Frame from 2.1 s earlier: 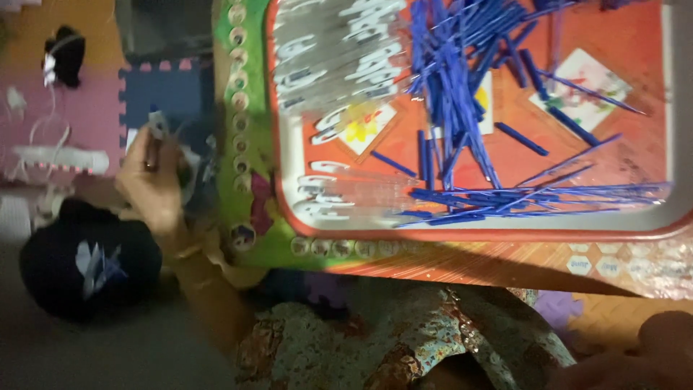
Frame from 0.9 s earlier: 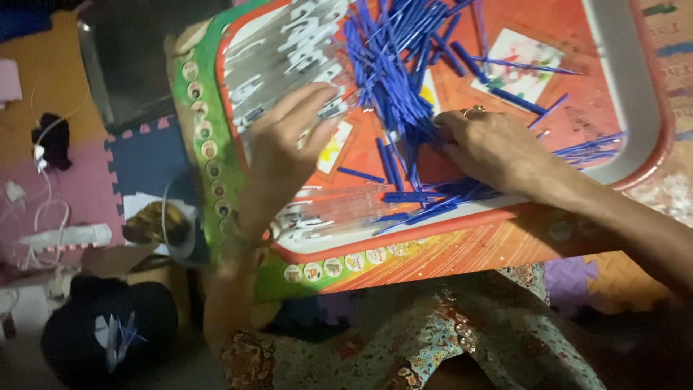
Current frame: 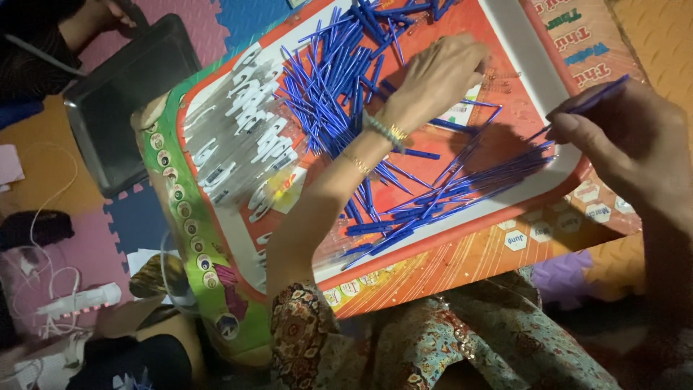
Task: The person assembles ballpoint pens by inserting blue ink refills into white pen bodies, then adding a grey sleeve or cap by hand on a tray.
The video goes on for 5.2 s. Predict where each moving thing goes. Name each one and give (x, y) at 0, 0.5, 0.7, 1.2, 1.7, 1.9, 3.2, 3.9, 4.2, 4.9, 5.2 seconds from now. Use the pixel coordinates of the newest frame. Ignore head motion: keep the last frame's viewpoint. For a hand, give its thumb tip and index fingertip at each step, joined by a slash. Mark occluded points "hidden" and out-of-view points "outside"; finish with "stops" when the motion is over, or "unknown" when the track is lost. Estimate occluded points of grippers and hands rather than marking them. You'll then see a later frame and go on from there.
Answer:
thin blue ink refill: (579, 108) (581, 89) (588, 78) (552, 69) (597, 47) (572, 58) (534, 69) (504, 75) (450, 89) (373, 129) hidden
small metal spring: hidden hidden hidden hidden (472, 92) (469, 97) (462, 110) (441, 119) (391, 134) hidden hidden
clear pen barrel with white clip: hidden hidden hidden hidden hidden hidden hidden (261, 154) (287, 154) (341, 155) (320, 135)
short dark blue pen tube: (416, 153) (416, 153) (416, 153) (416, 153) (416, 153) (416, 153) (416, 153) (416, 153) (416, 153) (412, 134) (410, 126)
left hand: (481, 70)/(479, 73) (460, 91)/(467, 83) (450, 90)/(465, 79) (466, 91)/(471, 75) (460, 107)/(471, 85) (462, 111)/(469, 87) (364, 84)/(379, 69) (266, 151)/(262, 153) (293, 151)/(284, 150) (343, 166)/(334, 148) (324, 151)/(330, 135)
right hand: (554, 120)/(563, 111) (558, 97)/(563, 88) (563, 84)/(575, 81) (539, 83)/(562, 50) (578, 47)/(605, 43) (549, 60)/(574, 53) (517, 76)/(531, 69) (488, 83)/(499, 72) (437, 100)/(444, 91) (361, 160)/(353, 130) (423, 126)/(394, 117)

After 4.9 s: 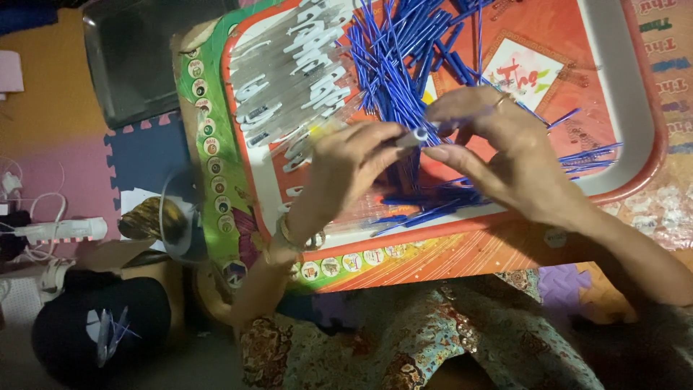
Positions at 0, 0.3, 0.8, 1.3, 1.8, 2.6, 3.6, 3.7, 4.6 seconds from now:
clear pen barrel with white clip: (405, 141) (394, 115) (415, 132) (426, 156) (424, 158) (423, 159) (379, 168) stops
short dark blue pen tube: (466, 131) (465, 127) (512, 83) (496, 102) (487, 120) (476, 122) (442, 123) (440, 122) (418, 138)
left hand: (403, 152)/(401, 132) (395, 133)/(402, 117) (412, 147)/(427, 105) (423, 162)/(447, 121) (420, 167)/(452, 133) (418, 163)/(451, 132) (379, 172)/(404, 138) (377, 172)/(403, 138) (374, 172)/(403, 155)
right hand: (437, 149)/(438, 116) (487, 129)/(459, 114) (501, 100)/(514, 78) (491, 114)/(493, 96) (494, 117)/(488, 96) (469, 127)/(475, 107) (442, 106)/(455, 107) (439, 106)/(448, 105) (411, 144)/(402, 132)

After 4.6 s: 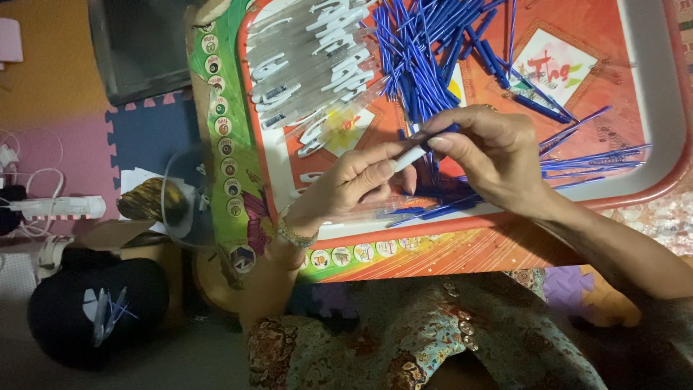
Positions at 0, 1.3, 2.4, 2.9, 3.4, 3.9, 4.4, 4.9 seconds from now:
clear pen barrel with white clip: (398, 165) (396, 149) (359, 151) (107, 193) hidden hidden hidden hidden
left hand: (393, 167)/(423, 152) (392, 154)/(419, 152) (354, 163)/(373, 177) (114, 201)/(117, 193) (151, 165)/(138, 166) (455, 147)/(451, 124) (433, 104)/(444, 109) (408, 91)/(419, 101)
right hand: (435, 141)/(425, 128) (432, 136)/(420, 119) (406, 138)/(394, 91) (430, 98)/(425, 85) (483, 133)/(481, 118) (484, 153)/(477, 132) (622, 80)/(617, 64) (527, 148)/(524, 134)

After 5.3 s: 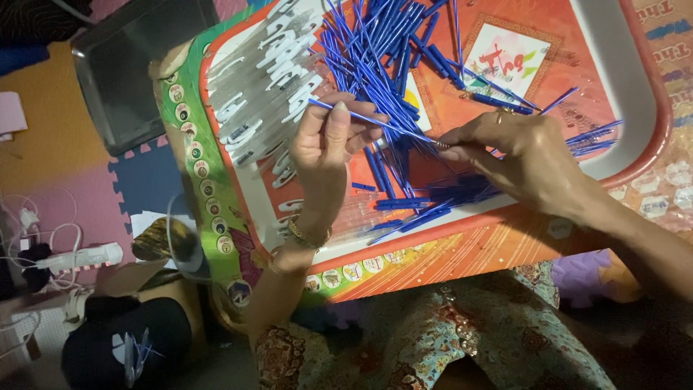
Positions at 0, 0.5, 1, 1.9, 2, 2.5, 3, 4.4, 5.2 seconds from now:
thin blue ink refill: (374, 121) (377, 125) (382, 134) (439, 77) (439, 78) (446, 75) (457, 96) hidden hidden
small metal spring: (442, 144) (439, 148) (422, 150) (396, 132) (393, 130) (375, 117) hidden hidden hidden
clear pen barrel with white clip: hidden hidden hidden (308, 128) (312, 131) (257, 118) (324, 121) (311, 117) (256, 114)
left hand: (343, 110)/(355, 112) (349, 114)/(359, 110) (367, 129)/(388, 121) (311, 126)/(302, 133) (304, 124)/(299, 144) (263, 117)/(258, 105) (312, 118)/(316, 108) (325, 131)/(325, 124) (267, 124)/(262, 92)
right hand: (450, 159)/(447, 147) (446, 162)/(442, 150) (427, 159)/(419, 145) (416, 123)/(414, 116) (412, 124)/(410, 117) (387, 122)/(383, 113) (386, 120)/(386, 108) (357, 142)/(349, 104) (373, 185)/(381, 157)

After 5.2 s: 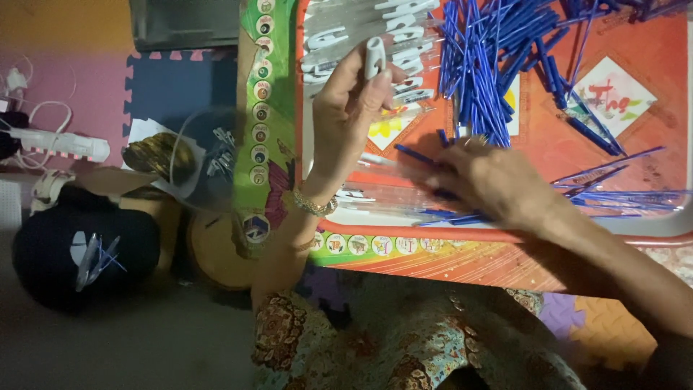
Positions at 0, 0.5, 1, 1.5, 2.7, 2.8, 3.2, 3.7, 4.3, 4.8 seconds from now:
clear pen barrel with white clip: (374, 67) (418, 94) (429, 107) (435, 136) (431, 147) (432, 147) (435, 150) (434, 141) (429, 124) (229, 66)
short dark blue pen tube: hidden hidden (504, 108) (496, 100) (492, 108) (491, 110) (489, 114) (479, 113) (457, 96) hidden
left hand: (383, 81)/(386, 48) (419, 104)/(424, 68) (431, 116)/(441, 88) (443, 147)/(457, 110) (433, 149)/(456, 114) (432, 150)/(454, 116) (438, 158)/(461, 124) (432, 149)/(455, 123) (438, 113)/(469, 102) (252, 96)/(255, 96)
right hand: (430, 182)/(444, 160) (509, 115)/(490, 103) (485, 110)/(483, 97) (524, 84)/(531, 73) (514, 98)/(526, 77) (505, 106)/(519, 86) (494, 111)/(499, 96) (469, 113)/(481, 97) (476, 101)/(459, 77) (557, 82)/(539, 67)

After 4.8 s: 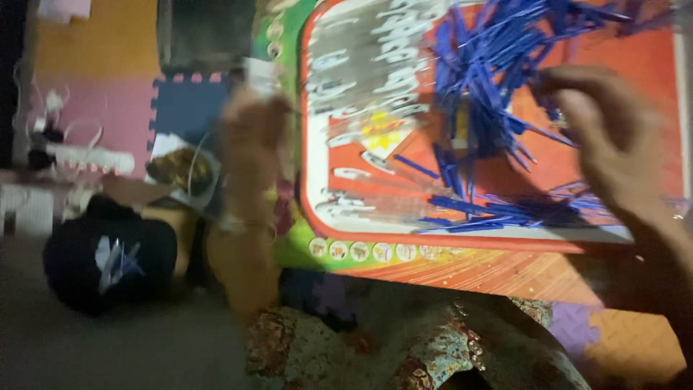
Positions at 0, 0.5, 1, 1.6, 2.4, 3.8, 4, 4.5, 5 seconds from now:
short dark blue pen tube: (624, 151) (624, 151) (624, 151) (611, 152) (629, 141) (634, 137) (579, 163) (526, 197) (521, 191)
clear pen barrel with white clip: hidden hidden hidden (408, 141) (408, 141) (408, 141) (408, 141) (408, 141) (399, 125)
left hand: (276, 108)/(278, 108) (207, 196)/(201, 190) (161, 161)/(166, 150) (459, 173)/(473, 151) (468, 169)/(481, 150) (472, 167)/(482, 147) (500, 174)/(513, 142) (483, 170)/(490, 151) (397, 132)/(395, 116)
right hand: (568, 92)/(551, 79) (605, 110)/(608, 100) (680, 148)/(683, 138) (598, 157)/(587, 141) (615, 153)/(617, 134) (637, 149)/(621, 157) (584, 176)/(569, 179) (540, 210)/(535, 191) (582, 140)/(596, 139)

